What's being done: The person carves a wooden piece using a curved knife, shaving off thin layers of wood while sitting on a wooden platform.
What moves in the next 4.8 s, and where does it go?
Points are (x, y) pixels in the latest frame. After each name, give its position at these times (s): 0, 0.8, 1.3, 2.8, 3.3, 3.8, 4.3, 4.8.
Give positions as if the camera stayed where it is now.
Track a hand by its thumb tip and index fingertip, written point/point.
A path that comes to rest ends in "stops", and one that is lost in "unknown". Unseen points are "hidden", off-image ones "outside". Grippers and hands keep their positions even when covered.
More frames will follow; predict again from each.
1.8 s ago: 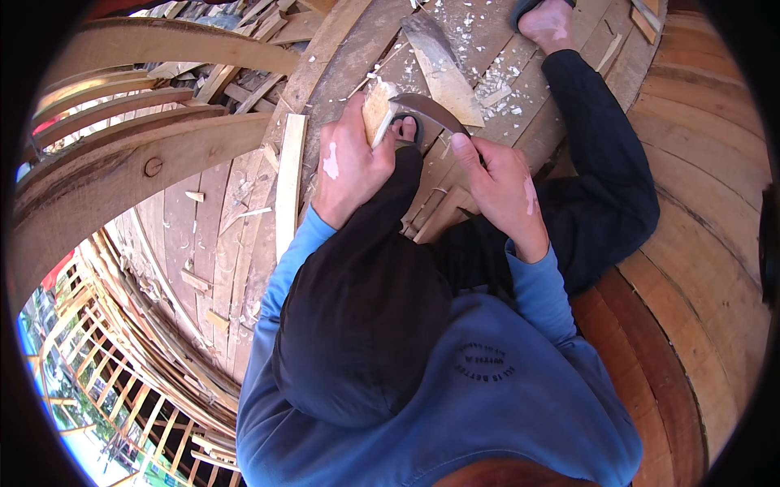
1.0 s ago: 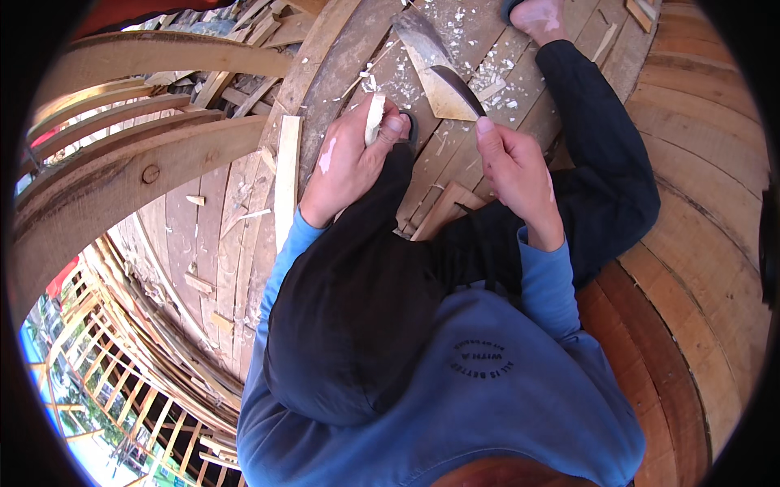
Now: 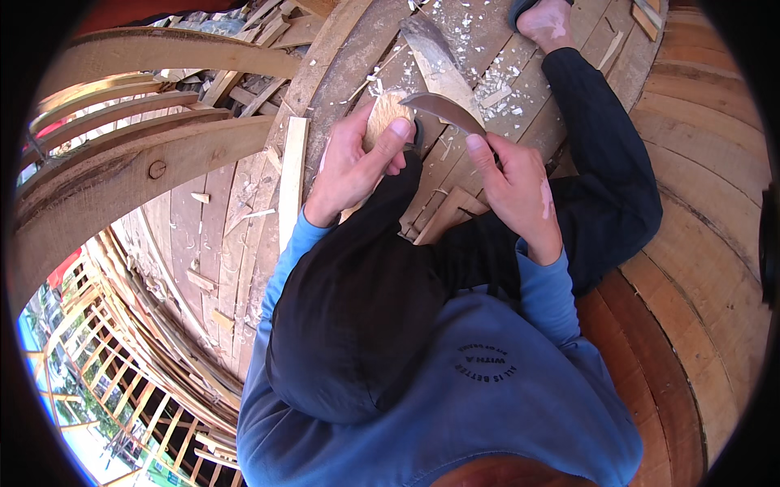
curved knife with wooden handle: (466, 119) (444, 127) (429, 115) (442, 121) (539, 78) (485, 96) (474, 112) (463, 119)
knife-shaped carved wooden piece: (383, 124) (363, 123) (361, 116) (394, 140) (381, 128) (385, 118) (379, 114) (376, 122)
left hand: (408, 125)/(407, 130) (376, 130)/(376, 122) (371, 126)/(365, 104) (399, 139)/(388, 128) (417, 129)/(390, 122) (405, 125)/(387, 107) (399, 124)/(368, 105) (399, 128)/(369, 114)
right hand: (469, 138)/(487, 165) (445, 144)/(466, 170) (435, 132)/(435, 143) (443, 136)/(458, 159) (518, 94)/(502, 126) (491, 117)/(486, 156) (478, 135)/(486, 163) (467, 138)/(482, 161)

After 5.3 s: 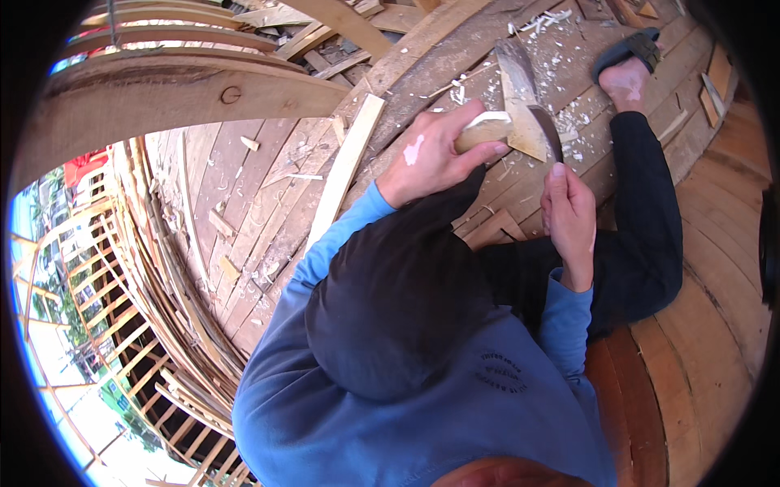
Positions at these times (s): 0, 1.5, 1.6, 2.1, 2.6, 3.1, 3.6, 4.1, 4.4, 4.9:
curved knife with wooden handle: (555, 144) (546, 121) (548, 121) (557, 101) (534, 116) (570, 109) (555, 117) (545, 136) (530, 126) (541, 116)
knife-shaped carved wooden piece: (480, 134) (393, 165) (391, 166) (400, 153) (497, 132) (501, 129) (498, 124) (497, 127) (485, 134) (459, 117)
left hand: (500, 144)/(487, 120) (487, 147)/(485, 126) (485, 146)/(486, 119) (490, 137)/(483, 115) (493, 135)/(482, 117) (508, 141)/(506, 127) (503, 139)/(502, 133) (504, 142)/(487, 155) (498, 152)/(483, 163) (486, 130)/(474, 147)
right hand: (556, 166)/(547, 193) (523, 120)/(524, 133) (522, 115)/(525, 129) (541, 102)/(526, 100) (511, 107)/(510, 100) (539, 109)/(530, 106) (522, 115)/(516, 111) (516, 117)/(513, 112) (500, 124)/(499, 119) (522, 127)/(525, 132)

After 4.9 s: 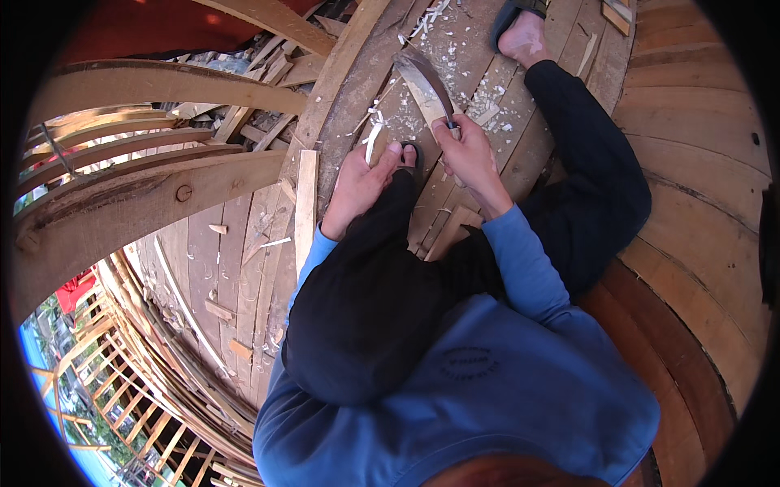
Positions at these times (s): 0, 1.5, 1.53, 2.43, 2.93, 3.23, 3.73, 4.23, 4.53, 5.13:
curved knife with wooden handle: (446, 107) (364, 149) (362, 149) (359, 148) (360, 151) (361, 150) (362, 150) (371, 151) (372, 152) (444, 117)
knife-shaped carved wooden piece: (370, 144) (313, 136) (312, 137) (310, 141) (310, 142) (310, 138) (313, 140) (322, 140) stops
left hand: (398, 145)/(395, 164) (349, 131)/(333, 141) (349, 132)/(333, 142) (345, 133)/(328, 143) (344, 132)/(329, 144) (347, 132)/(331, 142) (347, 132)/(332, 145) (358, 132)/(342, 147) (360, 134)/(342, 148) (351, 133)/(339, 148)
right hand: (432, 125)/(439, 128) (567, 411)/(564, 409) (565, 411)/(563, 409) (502, 187)/(465, 141) (482, 199)/(451, 143) (469, 194)/(433, 152) (455, 191)/(439, 180) (468, 165)/(485, 174) (393, 175)/(408, 168) (439, 136)/(438, 153)

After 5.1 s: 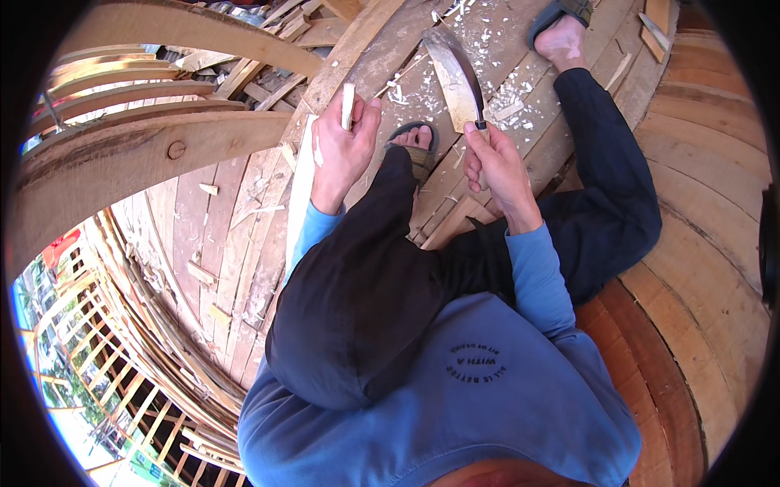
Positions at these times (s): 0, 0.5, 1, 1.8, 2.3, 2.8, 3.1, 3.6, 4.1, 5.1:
curved knife with wooden handle: (477, 105) (476, 119) (468, 124) (447, 120) (442, 101) (459, 119) (447, 109) (466, 124) (453, 116) (487, 113)
knife-shaped carved wooden piece: (347, 110) (376, 108) (385, 111) (371, 108) (394, 114) (384, 105) (376, 99) (390, 113) (388, 109) (394, 102)
left hand: (374, 104)/(358, 118) (389, 117)/(363, 98) (401, 118)/(381, 95) (381, 111)/(372, 111) (387, 123)/(377, 114) (389, 118)/(376, 113) (382, 117)/(370, 109) (394, 124)/(381, 115) (393, 126)/(380, 115) (397, 107)/(400, 113)
right hand: (468, 123)/(463, 140) (483, 143)/(488, 155) (476, 148)/(484, 151) (457, 140)/(461, 157) (448, 115)/(453, 139) (469, 140)/(472, 157) (460, 126)/(466, 150) (473, 144)/(479, 166) (459, 134)/(466, 156) (492, 135)/(489, 165)

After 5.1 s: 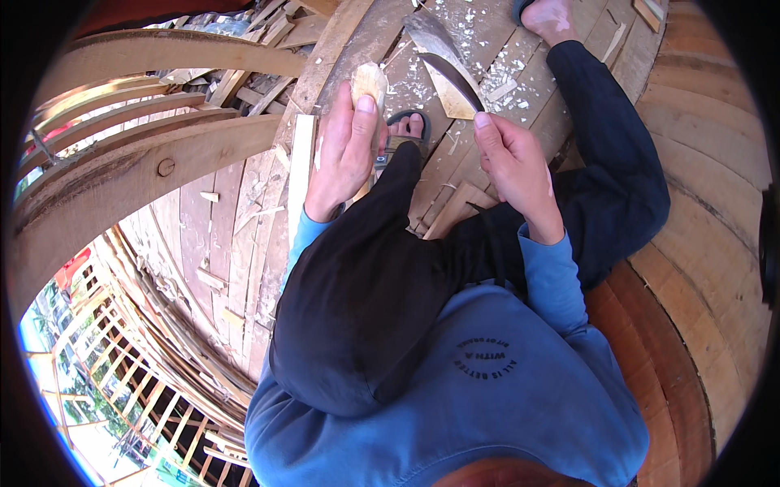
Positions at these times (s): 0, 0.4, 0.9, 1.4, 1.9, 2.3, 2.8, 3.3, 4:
curved knife with wooden handle: (470, 95) (441, 114) (433, 105) (445, 118) (434, 100) (451, 116) (439, 113) (463, 93) (437, 110)
knife-shaped carved wooden piece: (369, 95) (359, 107) (353, 106) (361, 112) (379, 115) (366, 108) (362, 106) (372, 115) (364, 107)
left hand: (372, 99)/(378, 104) (380, 106)/(381, 108) (367, 107)/(360, 100) (374, 113)/(367, 103) (386, 118)/(374, 105) (374, 114)/(357, 99) (369, 108)/(358, 98) (384, 114)/(376, 102) (382, 122)/(368, 100)
right hand: (478, 117)/(479, 150) (452, 133)/(464, 153) (444, 125)/(450, 141) (454, 134)/(473, 161) (448, 116)/(464, 142) (459, 136)/(477, 161) (447, 133)/(459, 152) (471, 115)/(483, 143) (449, 128)/(458, 150)

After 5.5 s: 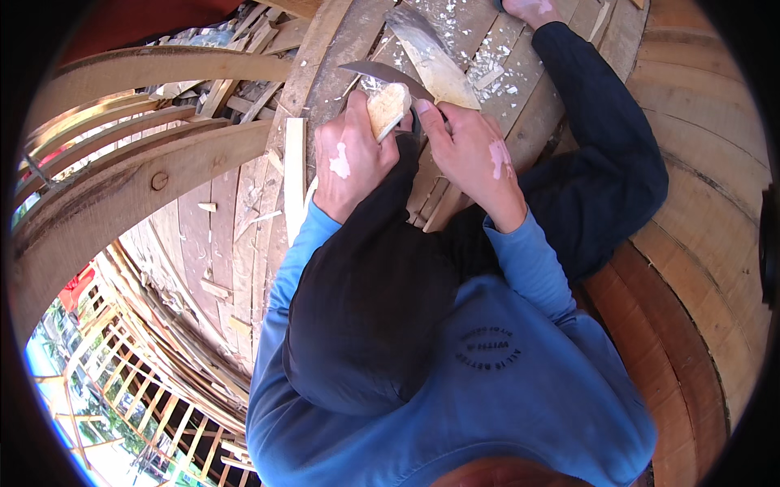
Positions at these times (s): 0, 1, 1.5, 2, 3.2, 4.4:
curved knife with wooden handle: (412, 86) (543, 82) (544, 79) (523, 94) (490, 98) (521, 100)
knife-shaped carved wooden piece: (386, 113) (313, 70) (318, 32) (368, 35) (380, 47) (431, 51)
left hand: (383, 118)/(367, 100) (284, 4)/(306, 8) outside outside outside outside
right hand: (424, 103)/(436, 127) (533, 95)/(526, 100) (533, 91)/(526, 96) (505, 88)/(501, 88) (455, 135)/(462, 124) (496, 136)/(499, 123)

